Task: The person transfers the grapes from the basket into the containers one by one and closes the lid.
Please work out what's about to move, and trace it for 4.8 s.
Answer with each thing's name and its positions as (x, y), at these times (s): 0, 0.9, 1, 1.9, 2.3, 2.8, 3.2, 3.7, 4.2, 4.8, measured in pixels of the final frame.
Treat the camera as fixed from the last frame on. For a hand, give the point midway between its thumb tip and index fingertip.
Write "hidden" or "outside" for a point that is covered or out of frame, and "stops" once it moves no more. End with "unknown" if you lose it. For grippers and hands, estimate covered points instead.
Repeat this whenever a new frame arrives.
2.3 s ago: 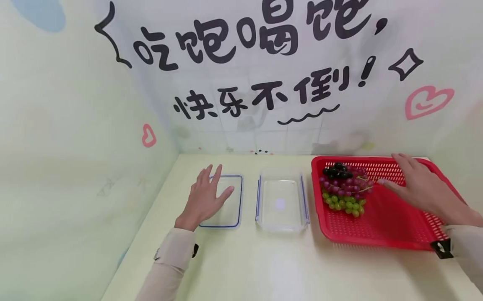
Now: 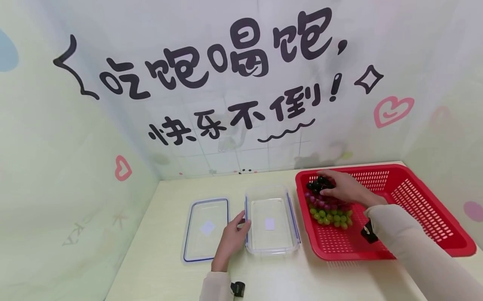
small bunch of black grapes: (320, 184) (313, 167) (308, 165) (266, 191) (260, 199) (258, 204) stops
right hand: (310, 183) (305, 168) (299, 166) (260, 189) (254, 199) (252, 202) (256, 197) (276, 176) (313, 174) (325, 195)

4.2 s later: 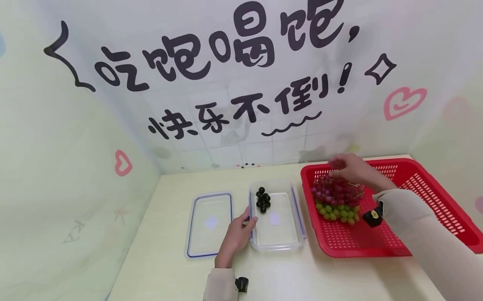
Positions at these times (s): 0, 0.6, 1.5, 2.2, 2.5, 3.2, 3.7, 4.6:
bunch of red grapes: (337, 195) (337, 195) (334, 196) (336, 196) (338, 196) (336, 188) (334, 177) (308, 174)
right hand: (320, 170) (332, 191) (329, 197) (332, 200) (335, 199) (334, 190) (331, 179) (304, 172)

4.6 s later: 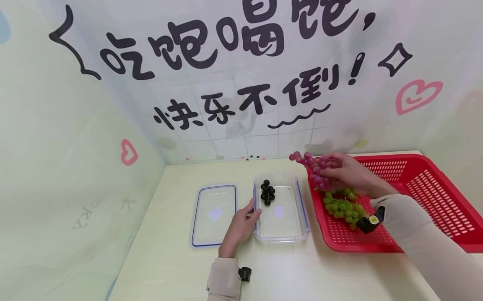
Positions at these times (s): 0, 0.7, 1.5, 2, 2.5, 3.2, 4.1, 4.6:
bunch of red grapes: (316, 169) (299, 175) (286, 186) (279, 192) (275, 200) (273, 207) (269, 216) (269, 217)
right hand: (311, 166) (293, 175) (279, 186) (274, 191) (270, 198) (269, 205) (266, 215) (267, 215)

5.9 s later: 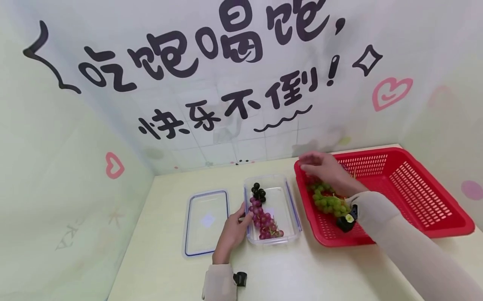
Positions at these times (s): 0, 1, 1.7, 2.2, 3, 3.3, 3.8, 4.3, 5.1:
bunch of red grapes: (326, 174) (326, 174) (326, 174) (325, 174) (327, 175) (327, 174) (330, 165) (326, 163) (307, 165)
right hand: (292, 164) (328, 157) (329, 161) (324, 169) (323, 175) (324, 173) (326, 165) (321, 162) (300, 161)

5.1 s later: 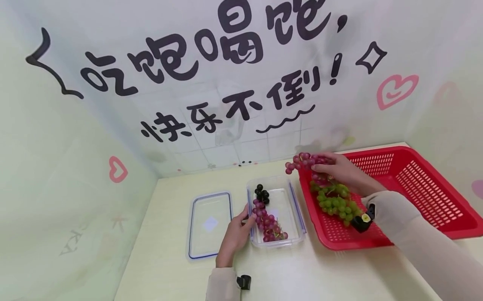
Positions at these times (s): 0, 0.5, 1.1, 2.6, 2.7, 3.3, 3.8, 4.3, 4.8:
bunch of red grapes: (310, 166) (299, 169) (293, 173) (281, 187) (281, 187) (279, 192) (278, 192) (276, 194) (275, 198)
right hand: (303, 162) (293, 169) (287, 172) (275, 186) (275, 187) (274, 193) (275, 195) (272, 199) (269, 201)

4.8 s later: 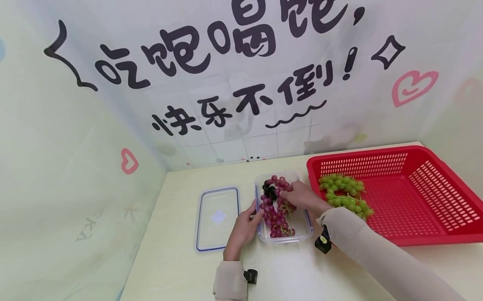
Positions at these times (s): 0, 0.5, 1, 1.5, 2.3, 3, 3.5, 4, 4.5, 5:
right hand: (276, 195) (273, 194) (284, 173) (317, 160) (328, 167) (343, 183) (342, 190) (336, 197) (336, 201) (335, 204)

